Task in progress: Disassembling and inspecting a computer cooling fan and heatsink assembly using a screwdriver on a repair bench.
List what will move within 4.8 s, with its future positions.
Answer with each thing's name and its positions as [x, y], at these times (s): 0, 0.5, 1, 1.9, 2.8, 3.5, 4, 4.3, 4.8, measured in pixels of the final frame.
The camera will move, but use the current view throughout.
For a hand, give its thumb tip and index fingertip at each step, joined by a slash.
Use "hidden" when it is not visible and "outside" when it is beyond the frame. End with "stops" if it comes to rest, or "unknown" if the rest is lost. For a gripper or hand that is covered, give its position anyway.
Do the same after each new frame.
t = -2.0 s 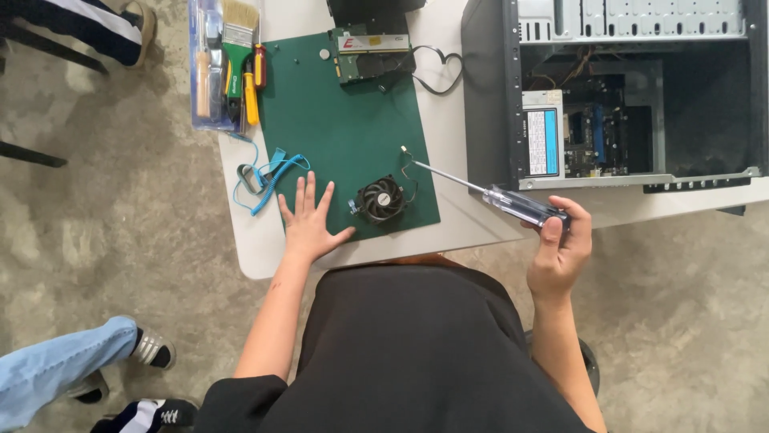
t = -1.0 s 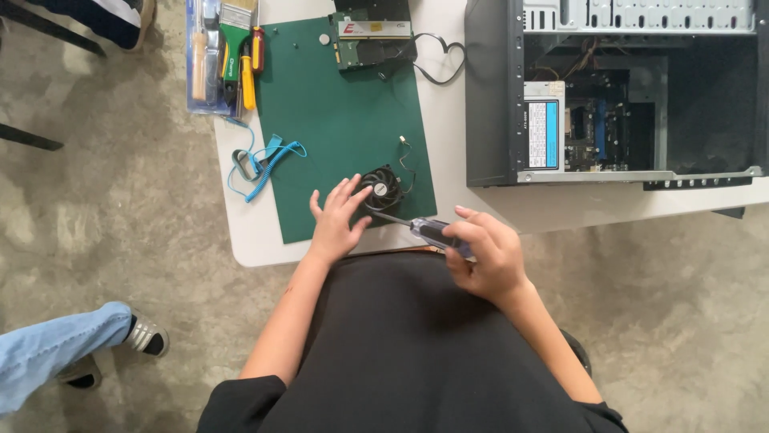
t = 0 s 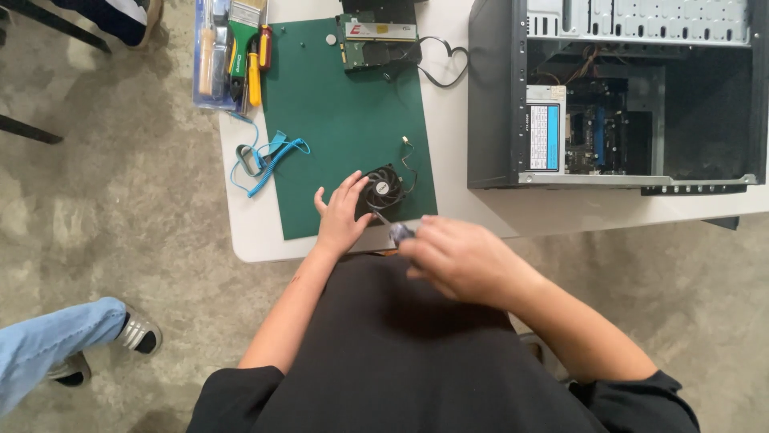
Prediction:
clear-handled long screwdriver: [398, 233] [396, 210] [380, 209] [379, 230] [407, 228] [378, 235] [371, 234] [383, 225] [395, 221]
left hand: [373, 218]/[366, 179] [373, 217]/[367, 183] [365, 215]/[368, 182] [372, 215]/[370, 181] [367, 211]/[367, 176] [384, 243]/[378, 199] [373, 229]/[375, 205] [384, 225]/[378, 211] [378, 230]/[350, 174]
right hand: [404, 271]/[401, 245] [408, 239]/[406, 222] [395, 238]/[375, 214] [389, 248]/[384, 245] [404, 257]/[391, 238] [388, 231]/[357, 235] [388, 235]/[351, 238] [377, 246]/[359, 215] [380, 234]/[384, 211]

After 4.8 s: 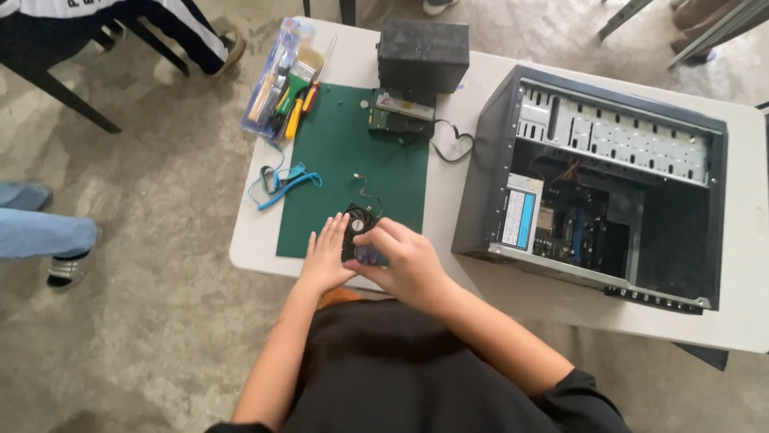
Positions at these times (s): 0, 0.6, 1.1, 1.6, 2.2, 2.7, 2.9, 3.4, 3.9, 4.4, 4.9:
clear-handled long screwdriver: [367, 254] [364, 238] [381, 208] [362, 209] [379, 213] [382, 205] [382, 209] [381, 212] [365, 209] stops
black CPU fan with heatsink: [358, 229] [358, 226] [372, 216] [365, 200] [375, 208] [375, 209] [376, 208] [372, 209] [369, 210] [357, 193] [357, 193]
left hand: [359, 271]/[347, 215] [365, 247]/[347, 206] [371, 238]/[382, 193] [313, 251]/[310, 221] [373, 230]/[362, 188] [375, 232]/[363, 188] [374, 236]/[363, 189] [369, 241]/[364, 193] [365, 237]/[363, 192] [376, 229]/[387, 215] [368, 228]/[383, 201]
right hand: [351, 262]/[359, 243] [361, 245]/[345, 238] [374, 210]/[388, 175] [357, 216]/[347, 197] [375, 220]/[364, 204] [378, 213]/[364, 207] [378, 206]/[381, 203] [405, 200]/[387, 219] [371, 198]/[372, 197] [367, 199]/[373, 206] [355, 216]/[382, 198]

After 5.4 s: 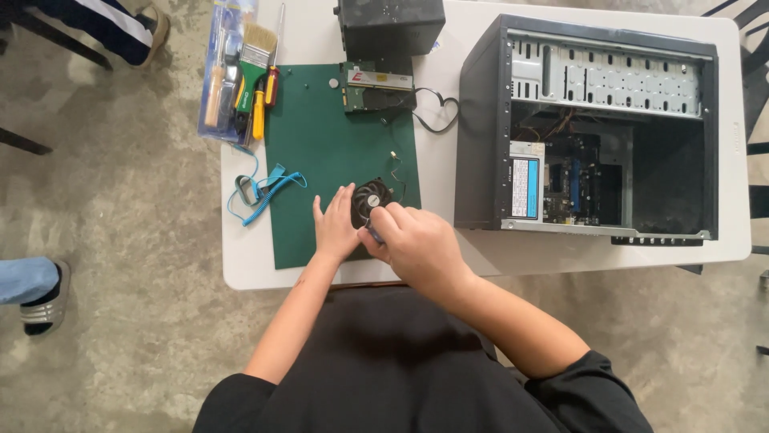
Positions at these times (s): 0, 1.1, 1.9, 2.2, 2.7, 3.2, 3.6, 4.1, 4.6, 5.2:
clear-handled long screwdriver: [375, 232] hidden hidden [365, 227] [372, 219] [377, 212] [381, 212] [478, 225] [461, 248] [462, 250]
left hand: [366, 229]/[353, 185] [366, 221]/[353, 182] [383, 255]/[391, 220] [389, 241]/[362, 218] [390, 227]/[376, 207] [402, 226]/[383, 197] [399, 226]/[387, 199] [369, 234]/[368, 222] [358, 226]/[363, 222] [354, 227]/[361, 227]
right hand: [366, 230]/[382, 227] [353, 248]/[363, 233] [394, 248]/[370, 254] [363, 263]/[354, 213] [373, 244]/[369, 208] [365, 245]/[379, 190] [382, 249]/[382, 177] [529, 240]/[539, 225] [535, 273]/[518, 262] [553, 264]/[531, 249]

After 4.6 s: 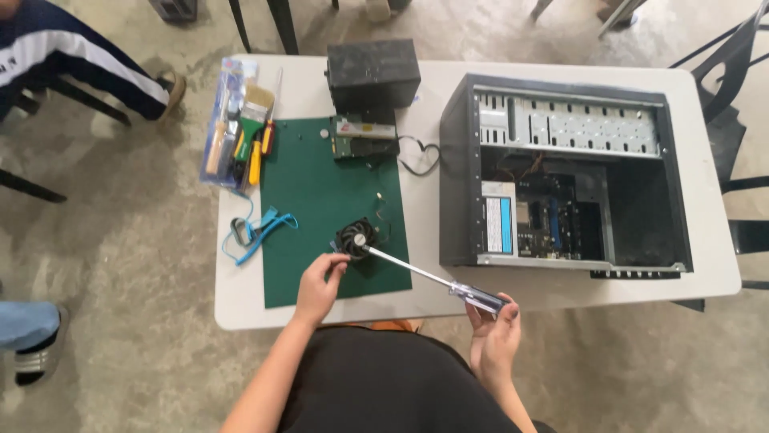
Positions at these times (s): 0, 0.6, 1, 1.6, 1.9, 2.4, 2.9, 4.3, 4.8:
clear-handled long screwdriver: [445, 284] [441, 285] [453, 293] [475, 299] [482, 312] [474, 299] [478, 305] [469, 305] [467, 266]
left hand: [344, 263]/[349, 260] [337, 264]/[344, 264] [345, 288]/[350, 282] [351, 284]/[358, 284] [352, 297]/[361, 296] [352, 297]/[358, 294] [348, 299]/[362, 301] [342, 293]/[349, 292] [357, 252]/[358, 248]
right hand: [516, 307]/[500, 297] [527, 297]/[507, 282] [544, 298]/[520, 283] [572, 318]/[557, 290] [581, 337]/[569, 305] [568, 303]/[546, 284] [583, 314]/[564, 285] [547, 324]/[552, 293] [528, 290]/[556, 265]

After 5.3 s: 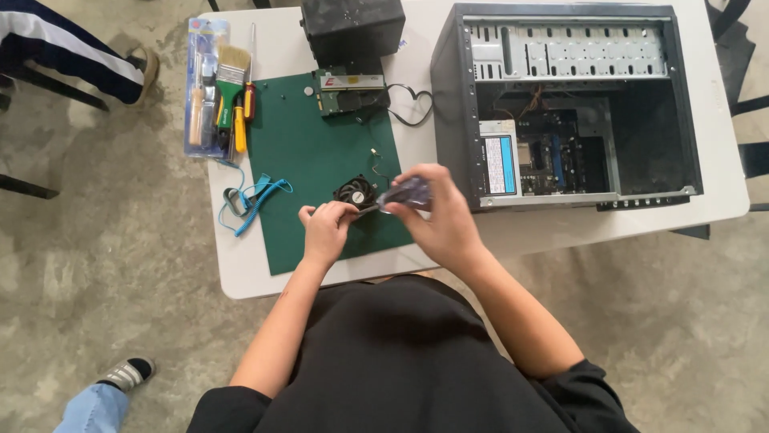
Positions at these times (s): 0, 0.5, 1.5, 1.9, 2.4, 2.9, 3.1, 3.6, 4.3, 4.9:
clear-handled long screwdriver: [390, 200] [368, 198] [355, 205] [351, 216] [345, 213] [345, 204] [349, 207] [347, 211] [355, 210] [341, 213]
left hand: [356, 212]/[358, 213] [354, 217]/[353, 217] [355, 219]/[358, 192] [372, 223]/[370, 195] [364, 219]/[364, 203] [366, 232]/[360, 189] [368, 224]/[361, 199] [363, 235]/[360, 202] [366, 237]/[364, 200] [360, 224]/[361, 218]
right hand: [385, 205]/[405, 178] [352, 209]/[364, 182] [366, 217]/[347, 202] [348, 229]/[342, 187] [333, 214]/[361, 197] [346, 209]/[367, 192] [328, 219]/[364, 198] [336, 222]/[362, 202] [356, 219]/[368, 198] [374, 231]/[349, 207]

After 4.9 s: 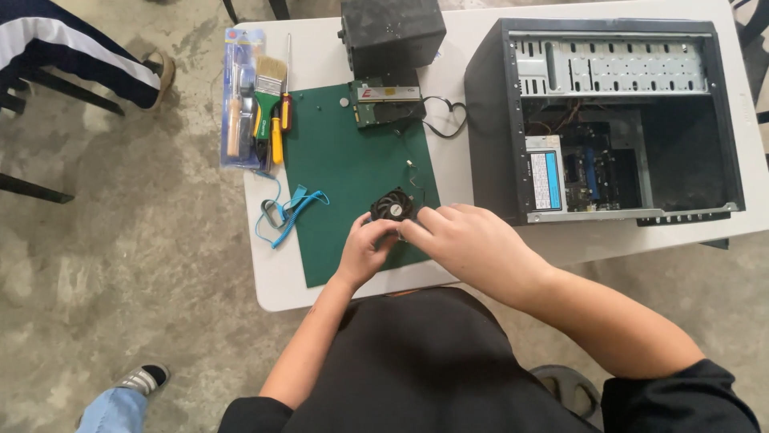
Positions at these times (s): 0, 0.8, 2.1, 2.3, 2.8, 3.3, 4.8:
clear-handled long screwdriver: [400, 231] [415, 234] [422, 203] stops
black CPU fan with heatsink: [393, 210] [403, 217] [362, 214] [397, 225] [449, 237] [484, 264] [464, 243]
left hand: [400, 237]/[402, 231] [398, 238]/[391, 194] [357, 226]/[374, 225] [400, 236]/[402, 232] [432, 269]/[436, 250] [469, 311]/[440, 245] [434, 255]/[412, 245]
right hand: [431, 249]/[408, 225] [410, 247]/[435, 232] [409, 263]/[425, 205] [388, 269]/[413, 213] [436, 266]/[471, 227] [448, 303]/[515, 274] [464, 272]/[479, 235]

